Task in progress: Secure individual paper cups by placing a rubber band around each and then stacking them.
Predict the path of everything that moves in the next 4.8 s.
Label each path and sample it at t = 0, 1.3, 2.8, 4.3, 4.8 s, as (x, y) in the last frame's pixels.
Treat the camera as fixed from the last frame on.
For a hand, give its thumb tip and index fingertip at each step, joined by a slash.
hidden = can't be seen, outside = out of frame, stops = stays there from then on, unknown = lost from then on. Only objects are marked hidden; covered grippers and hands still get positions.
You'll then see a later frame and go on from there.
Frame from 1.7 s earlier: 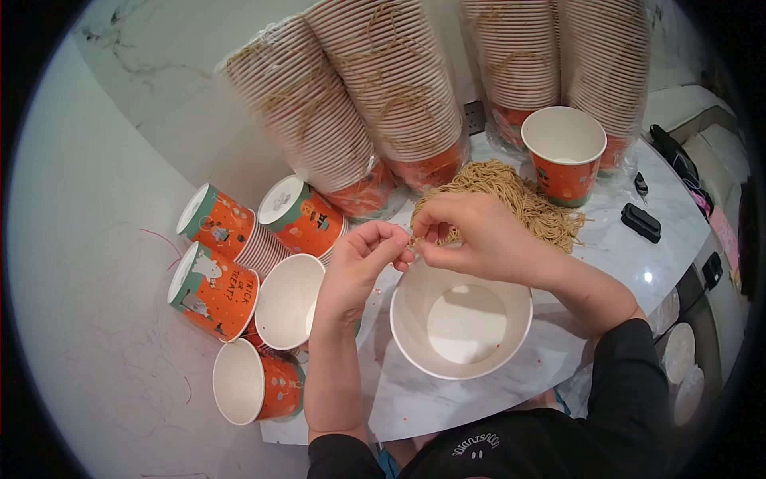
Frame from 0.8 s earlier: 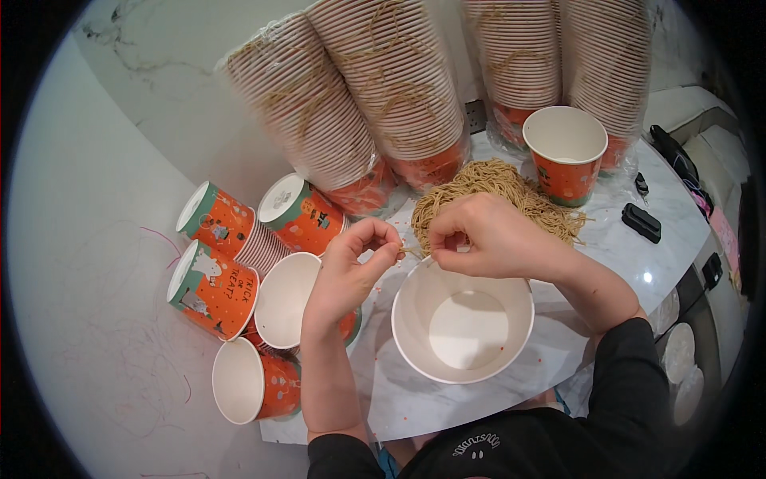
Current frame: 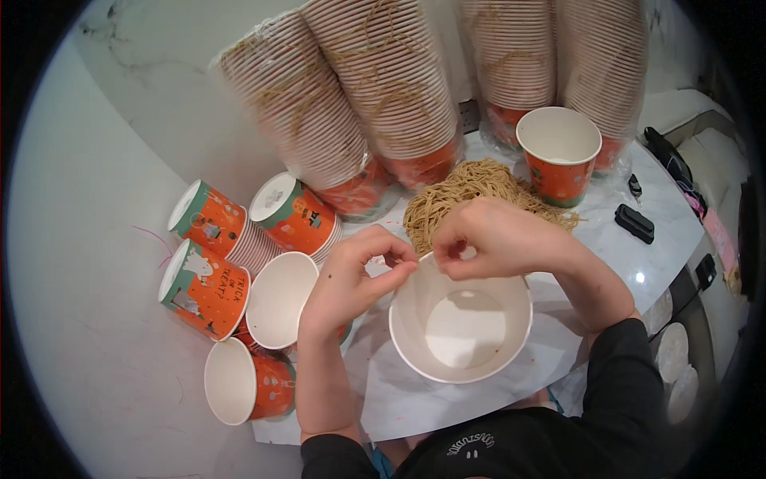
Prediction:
orange Halloween paper cup: (461, 316) (443, 307) (420, 312) (421, 293) (413, 290)
piece of tan twine: (425, 256) (491, 193) hidden (430, 257) (430, 250)
left hand: (410, 269)/(408, 260) (405, 257)/(398, 255) (413, 245)/(410, 256) (422, 282)/(426, 240) (417, 266)/(429, 236)
right hand: (458, 267)/(456, 260) (522, 154)/(515, 134) (455, 181)/(442, 143) (450, 256)/(444, 248) (446, 252)/(441, 244)

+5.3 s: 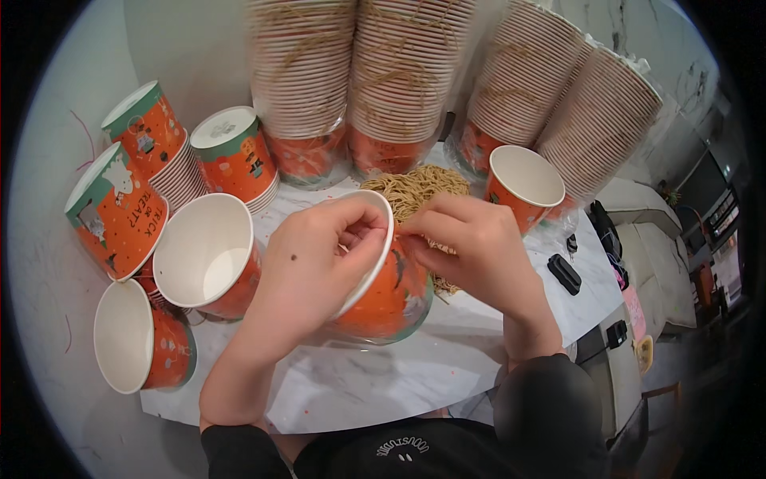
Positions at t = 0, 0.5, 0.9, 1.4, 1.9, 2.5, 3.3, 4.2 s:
orange Halloween paper cup: (377, 278) (384, 309) (420, 321) (411, 336) (407, 319) (398, 325) (387, 320) (385, 320)
piece of tan twine: (397, 234) (394, 243) (395, 238) (388, 253) (362, 241) (374, 239) (354, 329) (351, 325)
left hand: (378, 241)/(377, 228) (381, 235)/(370, 225) (385, 243)/(393, 220) (368, 248)/(360, 247) (356, 242)/(352, 236) (365, 243)/(353, 238) (366, 232)/(366, 232) (367, 236)/(365, 233)
right hand: (422, 239)/(415, 228) (405, 259)/(405, 235) (413, 257)/(412, 248) (405, 256)/(406, 247) (397, 223)/(396, 221) (389, 239)/(385, 230) (375, 254)/(384, 235) (379, 243)/(379, 233)

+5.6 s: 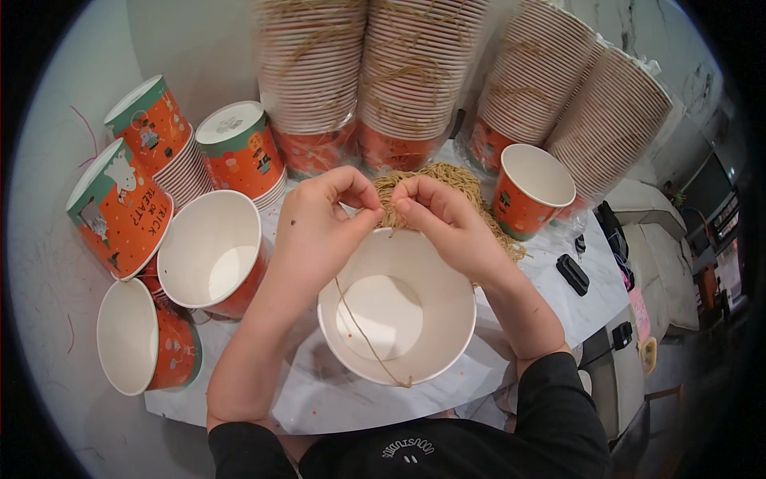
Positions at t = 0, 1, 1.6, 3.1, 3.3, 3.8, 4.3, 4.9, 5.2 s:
orange Halloween paper cup: (396, 308) (394, 308) (392, 310) (395, 318) (389, 313) (393, 137) hidden (68, 193) (125, 219)
orange Halloween paper cup: (213, 253) (213, 253) (213, 253) (213, 253) (213, 253) (213, 253) (213, 253) (311, 178) (356, 171)
piece of tan twine: (358, 326) (356, 326) (355, 324) (373, 330) (362, 355) (533, 216) hidden hidden hidden
left hand: (374, 212)/(368, 206) (370, 226)/(368, 220) (373, 224)/(365, 223) (372, 223)/(372, 246) (332, 216)/(328, 232) (267, 123)/(273, 143) unknown
right hand: (398, 203)/(391, 207) (392, 213)/(389, 222) (390, 219)/(388, 213) (388, 248)/(381, 234) (403, 236)/(410, 235) (506, 167)/(502, 134) (300, 273)/(275, 217) (375, 236)/(374, 214) (416, 231)/(412, 209)

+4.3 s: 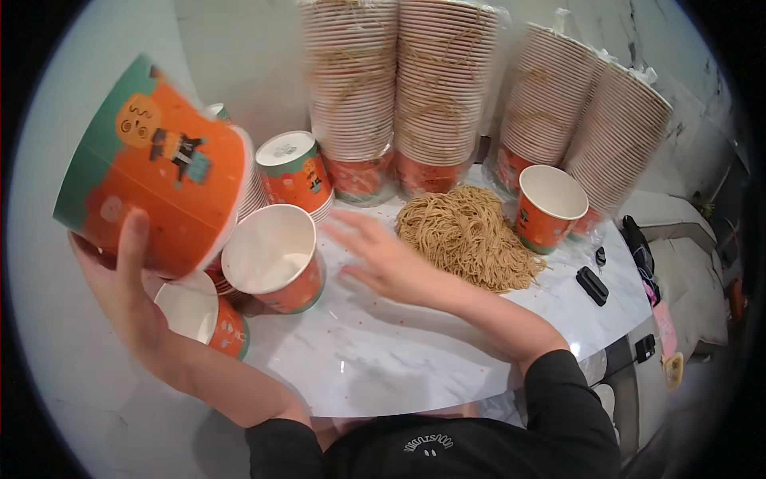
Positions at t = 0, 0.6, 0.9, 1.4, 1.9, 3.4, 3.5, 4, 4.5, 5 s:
orange Halloween paper cup: (156, 174) (165, 186) (218, 213) stops
orange Halloween paper cup: (274, 257) (357, 194) (394, 188) (396, 183) (376, 242) (354, 253) stops
piece of tan twine: hidden hidden hidden hidden hidden (411, 254) (419, 252) (407, 272) (369, 229) (432, 254)
left hand: (136, 209)/(93, 187) (187, 189)/(125, 188) (215, 251)/(139, 232) (201, 299)/(142, 250) (376, 302)/(378, 274) (410, 272)/(407, 246) (408, 275)/(407, 253) (409, 272)/(398, 256) (287, 227)/(263, 210) (357, 277)/(336, 259)
right hand: (344, 272)/(327, 225) (405, 240)/(404, 223) (437, 237)/(432, 218) (445, 232)/(446, 217) (423, 259)/(417, 239) (431, 259)/(428, 250) (434, 254)/(432, 244) (421, 276)/(422, 267) (448, 239)/(451, 233) (505, 212)/(503, 199)

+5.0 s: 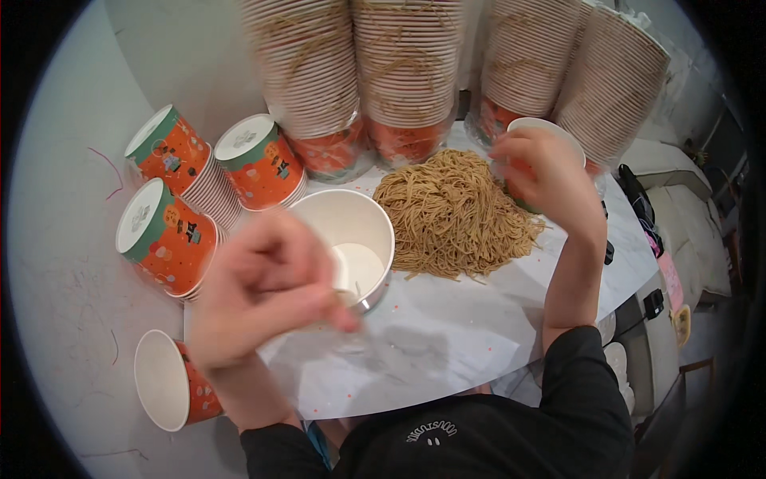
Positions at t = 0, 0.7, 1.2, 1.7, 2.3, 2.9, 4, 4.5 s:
orange Halloween paper cup: (335, 251) (335, 251) (335, 251) (323, 252) (334, 250) (387, 222) (399, 239) (390, 241)
piece of tan twine: (413, 239) (391, 264) (376, 281) (516, 190) (506, 234) (488, 293) (497, 292) (498, 291)
left hand: (318, 293)/(290, 274) (365, 277)/(338, 261) (363, 270)/(340, 254) (387, 306)/(377, 259) (338, 286)/(348, 253) (354, 264)/(340, 223) (360, 284)/(343, 248) (308, 231)/(313, 221)
right hand: (494, 174)/(491, 160) (424, 261)/(416, 247) (390, 275)/(381, 273) (680, 158)/(683, 138) (668, 150)/(671, 133) (408, 227)/(415, 212) (402, 263)/(393, 252) (412, 251)/(399, 235)

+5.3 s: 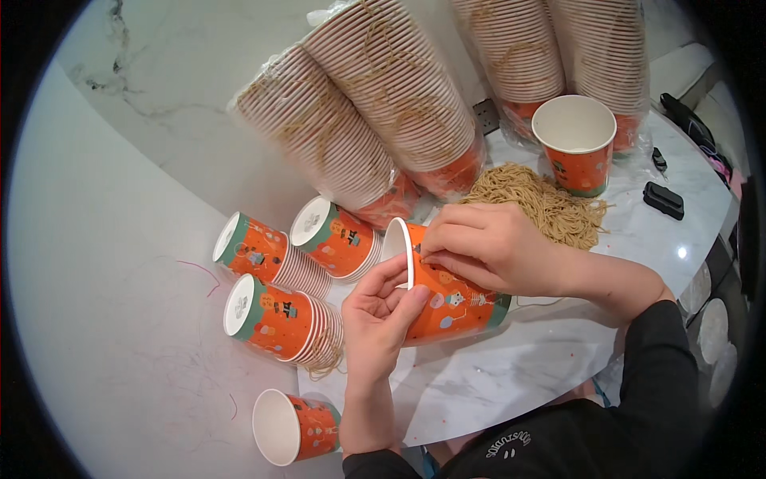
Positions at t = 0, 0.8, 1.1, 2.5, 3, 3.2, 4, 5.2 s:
orange Halloween paper cup: (443, 281) (449, 300) (444, 312) (495, 359) (481, 325) (473, 322) (481, 333) (480, 337)
piece of tan twine: (536, 304) (535, 304) (546, 301) (449, 292) (428, 260) (412, 259) (427, 274) (433, 276)
left hand: (420, 288)/(407, 251) (413, 277)/(421, 265) (410, 276)/(409, 277) (419, 268)/(442, 260) (398, 261)/(407, 246) (415, 265)/(418, 247) (420, 277)/(417, 263) (408, 264)/(412, 264)
right hand: (439, 263)/(438, 251) (442, 268)/(440, 258) (450, 266)/(443, 255) (442, 280)/(439, 270) (442, 250)/(442, 247) (440, 255)/(437, 249) (436, 271)/(435, 261) (442, 274)/(441, 264)

